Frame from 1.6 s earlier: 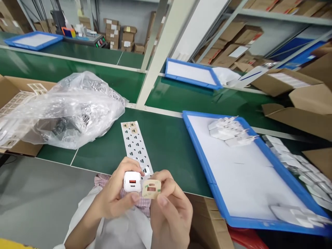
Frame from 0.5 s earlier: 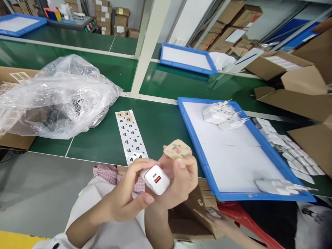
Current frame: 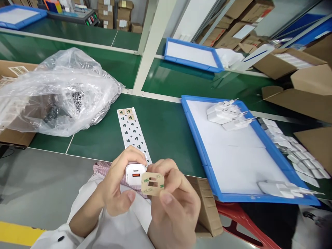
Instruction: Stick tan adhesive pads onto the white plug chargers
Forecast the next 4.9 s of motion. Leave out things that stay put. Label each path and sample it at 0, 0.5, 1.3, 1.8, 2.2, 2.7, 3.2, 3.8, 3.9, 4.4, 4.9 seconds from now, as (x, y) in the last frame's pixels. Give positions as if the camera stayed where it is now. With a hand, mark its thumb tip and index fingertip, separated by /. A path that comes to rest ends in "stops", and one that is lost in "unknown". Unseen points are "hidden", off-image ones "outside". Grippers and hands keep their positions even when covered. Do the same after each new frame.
white plug charger: (135, 174) (137, 175) (138, 174) (140, 173) (141, 172) (141, 172) (142, 172) (137, 169) (138, 170) (138, 164) (137, 164)
tan adhesive pad: (153, 183) (141, 182) (142, 181) (143, 180) (143, 179) (143, 178) (144, 177) (137, 171) (138, 172) (138, 165) (138, 164)
left hand: (144, 204)/(145, 168) (142, 200)/(149, 171) (146, 192)/(149, 171) (149, 191)/(151, 171) (150, 186)/(152, 171) (150, 185)/(154, 170) (149, 184)/(154, 167) (129, 179)/(148, 162) (127, 182)/(147, 164) (114, 180)/(143, 157) (121, 181)/(143, 157)
right hand: (163, 184)/(162, 200) (150, 186)/(150, 202) (149, 184)/(148, 197) (151, 183)/(148, 195) (150, 182)/(149, 194) (148, 180)/(149, 194) (149, 178)/(152, 193) (126, 175)/(142, 162) (129, 172)/(141, 165) (131, 163)/(140, 163) (135, 154)/(144, 160)

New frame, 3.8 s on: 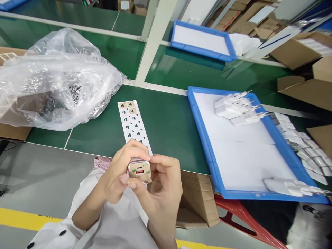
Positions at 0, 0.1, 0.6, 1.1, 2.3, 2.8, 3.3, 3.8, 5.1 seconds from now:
white plug charger: (139, 169) (140, 170) (140, 162) (139, 161) (152, 162) (159, 165) (160, 169) (160, 169) (299, 186)
tan adhesive pad: (140, 171) (140, 172) (140, 163) (140, 161) hidden (161, 167) (161, 172) (160, 171) hidden
left hand: (131, 182)/(151, 161) (128, 184)/(151, 162) (114, 181)/(145, 154) (121, 181)/(146, 154) (143, 190)/(151, 152) (141, 191)/(157, 150) (129, 186)/(162, 153) (153, 170)/(163, 151) unknown
right hand: (127, 173)/(145, 160) (130, 171)/(143, 164) (132, 160)/(142, 160) (137, 151)/(146, 157) (150, 151)/(157, 162) (155, 157)/(162, 164) (156, 172)/(163, 170) (181, 163)/(169, 157) (288, 185)/(306, 185)

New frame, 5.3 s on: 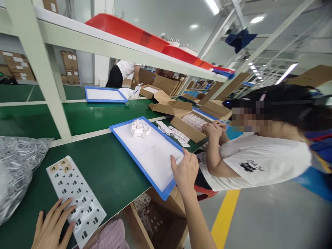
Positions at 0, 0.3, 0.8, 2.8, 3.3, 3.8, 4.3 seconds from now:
white plug charger: hidden hidden (127, 145) hidden hidden outside outside
left hand: (72, 215)/(78, 207) (69, 209)/(77, 199) (71, 207)/(73, 190) outside outside outside outside
right hand: (172, 154)/(178, 146) (131, 133)/(130, 128) (121, 149)/(125, 144) outside unknown

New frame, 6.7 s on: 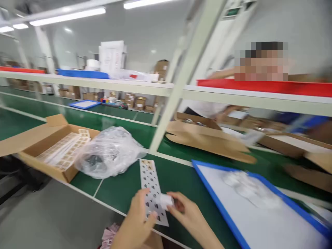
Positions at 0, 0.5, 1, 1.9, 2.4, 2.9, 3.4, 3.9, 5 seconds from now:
white plug charger: (165, 201) (183, 181) stops
white plug charger: hidden hidden (205, 174) (101, 195) (121, 203) (143, 224) (152, 232) (154, 217) (167, 206)
silver trim ring: hidden hidden hidden hidden (132, 191) (151, 219) (152, 222) (153, 220) (166, 211)
left hand: (153, 213)/(150, 192) (143, 185)/(144, 190) (152, 190)/(155, 192) (111, 194)/(107, 189) (134, 207)/(129, 200) (157, 238)/(152, 223) (160, 248)/(154, 235) (152, 226)/(159, 219) (161, 206)/(161, 203)
right hand: (172, 198)/(168, 193) (194, 174)/(197, 169) (201, 176)/(198, 169) unknown

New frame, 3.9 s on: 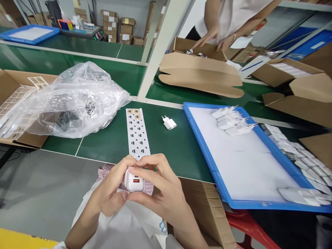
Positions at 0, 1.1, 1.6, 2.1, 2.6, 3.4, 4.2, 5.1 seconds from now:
white plug charger: (135, 180) (152, 163) (145, 148) (150, 143) (162, 134) (165, 130) stops
silver trim ring: (135, 179) (151, 165) (150, 156) (149, 146) hidden hidden hidden hidden
white plug charger: hidden hidden hidden hidden hidden (239, 125) (143, 146) (83, 158)
left hand: (133, 190)/(142, 174) (145, 161)/(146, 154) (148, 141)/(146, 149) (136, 134)/(147, 142) (140, 137)/(141, 134) (133, 131)/(134, 133) (140, 160)/(136, 136) (93, 157)/(83, 150)
right hand: (125, 187)/(127, 170) (145, 173)/(157, 144) (143, 153)/(147, 133) (142, 153)/(146, 131) (161, 139)/(164, 135) (231, 124)/(240, 122) (146, 133)/(150, 138) (86, 109)/(90, 113)

